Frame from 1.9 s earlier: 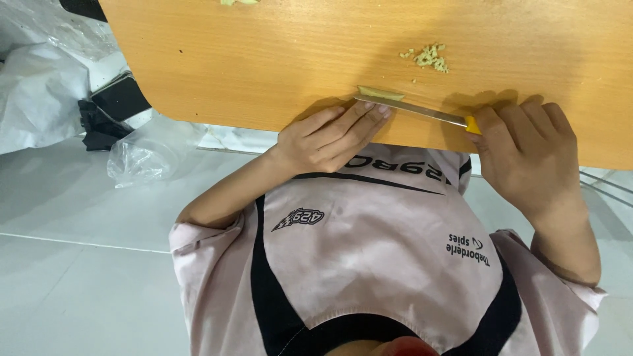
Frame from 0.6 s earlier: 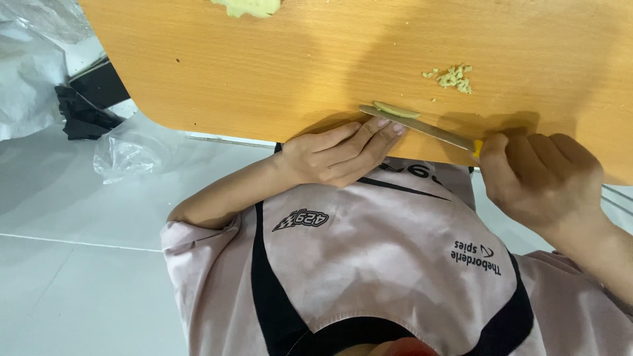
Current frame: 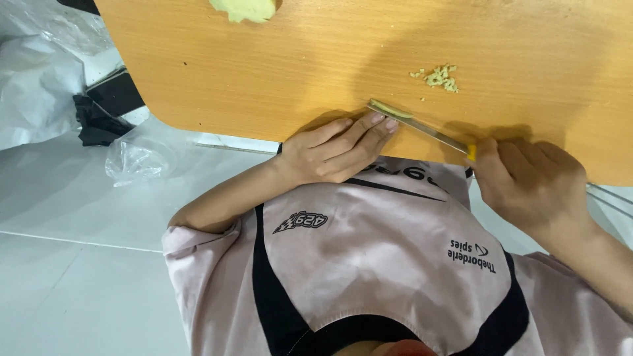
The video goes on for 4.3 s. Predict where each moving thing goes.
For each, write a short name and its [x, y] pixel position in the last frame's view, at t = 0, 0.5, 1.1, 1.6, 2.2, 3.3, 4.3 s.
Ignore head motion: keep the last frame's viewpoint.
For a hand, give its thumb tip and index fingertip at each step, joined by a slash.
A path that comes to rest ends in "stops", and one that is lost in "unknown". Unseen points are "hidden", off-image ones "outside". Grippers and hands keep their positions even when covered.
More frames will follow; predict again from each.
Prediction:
yellow-handled knife: [450, 141] [467, 152] [443, 136] [476, 155] [477, 144] [442, 152] [406, 147]
wedge-shaped ginger slice: [390, 110] [389, 112] [380, 107] [342, 97] hidden [271, 60] [271, 60]
thin ginger sliver: hidden hidden hidden [423, 117] [437, 101] [385, 118] [342, 148]
left hand: [377, 126]/[396, 123] [377, 133]/[393, 128] [377, 128]/[397, 127] [355, 112]/[342, 116] [379, 124]/[400, 111] [357, 145]/[357, 111] [323, 146]/[335, 147]
right hand: [491, 142]/[493, 142] [489, 155]/[511, 159] [483, 135]/[488, 141] [492, 164]/[511, 163] [485, 158]/[508, 161] [459, 165]/[480, 159] [424, 161]/[443, 153]

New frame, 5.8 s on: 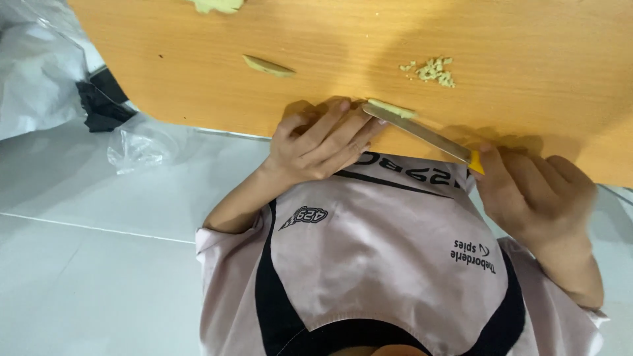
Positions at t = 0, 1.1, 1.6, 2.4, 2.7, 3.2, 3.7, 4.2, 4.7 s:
yellow-handled knife: [447, 145] [458, 164] [445, 139] [446, 143] [446, 137] [441, 136] [418, 131] [443, 145] [462, 149]
thin ginger sliver: [392, 109] [392, 109] [387, 95] [390, 118] [391, 104] [385, 103] [380, 112] [380, 110] [381, 97]
left hand: [367, 120]/[389, 121] [379, 100]/[403, 114] [370, 106]/[395, 106] [370, 143]/[400, 126] [372, 128]/[395, 110] [369, 135]/[388, 106] [371, 144]/[388, 115] [369, 141]/[385, 113] [367, 124]/[384, 105]
right hand: [488, 149]/[491, 144] [497, 190]/[509, 162] [501, 151]/[487, 126] [497, 163]/[477, 143] [490, 152]/[485, 127] [478, 150]/[477, 126] [458, 147]/[445, 128] [477, 164]/[474, 141] [497, 167]/[502, 145]

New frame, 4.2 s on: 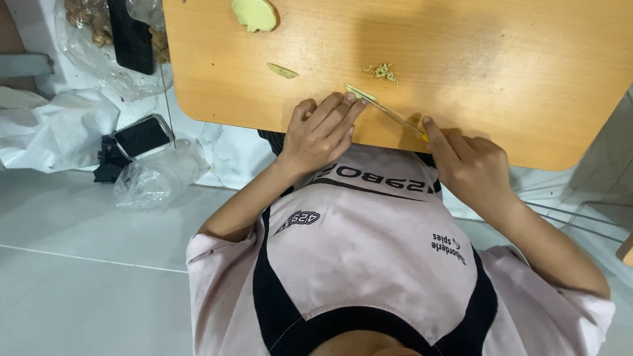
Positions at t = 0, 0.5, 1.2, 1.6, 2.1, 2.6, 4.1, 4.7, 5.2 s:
yellow-handled knife: [408, 124] [421, 130] [399, 119] [396, 121] [392, 123] [389, 119] [403, 133] [400, 133] [444, 117]
thin ginger sliver: [361, 95] [361, 92] [358, 94] [357, 94] [358, 94] [355, 94] hidden [378, 105] [359, 108]
left hand: [354, 123]/[365, 99] [352, 118]/[364, 97] [353, 121]/[366, 101] [353, 121]/[366, 101] [352, 121]/[365, 100] [348, 119]/[362, 98] [377, 99]/[387, 99] [371, 118]/[368, 117] [362, 98]/[357, 103]
right hand: [433, 136]/[428, 119] [449, 144]/[448, 122] [424, 137]/[418, 111] [423, 138]/[414, 114] [421, 139]/[409, 113] [416, 135]/[407, 110] [418, 154]/[420, 123] [418, 150]/[413, 131] [451, 142]/[457, 116]

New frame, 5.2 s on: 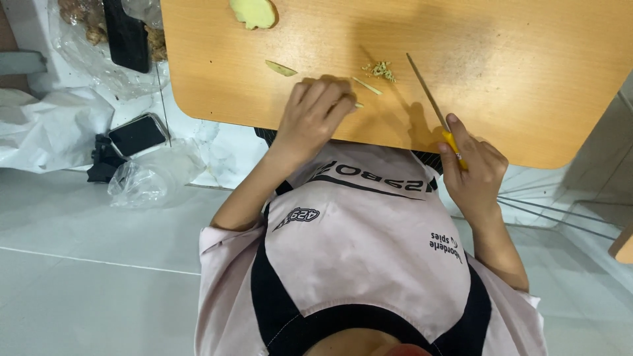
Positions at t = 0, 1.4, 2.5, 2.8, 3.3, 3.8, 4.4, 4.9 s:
yellow-handled knife: [439, 115] [440, 97] [449, 82] [449, 82] [449, 82] [449, 82] [437, 79] [389, 105]
thin ginger sliver: [356, 104] [306, 74] [277, 45] stops
ginger matchstick: [367, 86] [367, 86] hidden hidden hidden [347, 72] [350, 68] [343, 71]
left hand: [358, 95]/[353, 100] [321, 73]/[312, 64] [353, 86]/[361, 78] [357, 89]/[361, 83] [366, 95]/[361, 91] [349, 93]/[352, 97] [332, 80]/[343, 74] [336, 78]/[342, 76]
right hand: [446, 140]/[451, 114] [440, 117]/[451, 107] unknown

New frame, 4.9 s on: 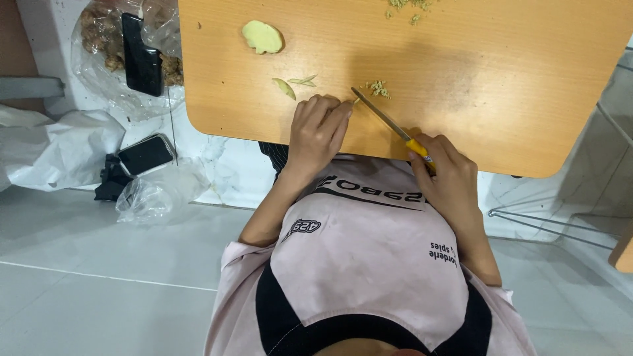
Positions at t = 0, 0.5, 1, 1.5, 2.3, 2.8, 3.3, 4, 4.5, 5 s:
right hand: [407, 151]/[417, 139] [410, 149]/[416, 138] [410, 146]/[414, 136] [409, 143]/[413, 134] [411, 148]/[417, 137] [415, 148]/[418, 137] [409, 147]/[415, 135] [413, 151]/[416, 140] [403, 138]/[406, 126] [406, 145]/[409, 134]

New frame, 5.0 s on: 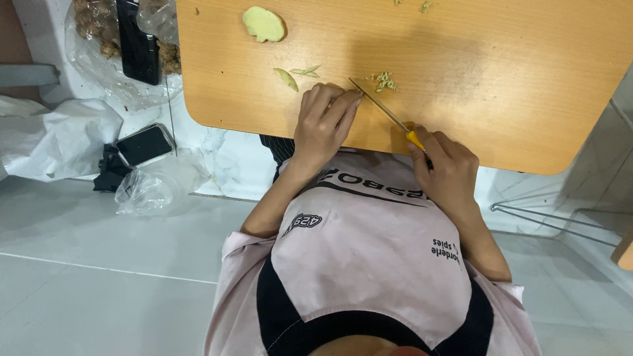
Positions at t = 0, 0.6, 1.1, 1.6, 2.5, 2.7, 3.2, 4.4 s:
right hand: [412, 140]/[416, 128] [402, 130]/[408, 120] [408, 144]/[413, 133] [400, 136]/[407, 127] [406, 145]/[412, 134] stops

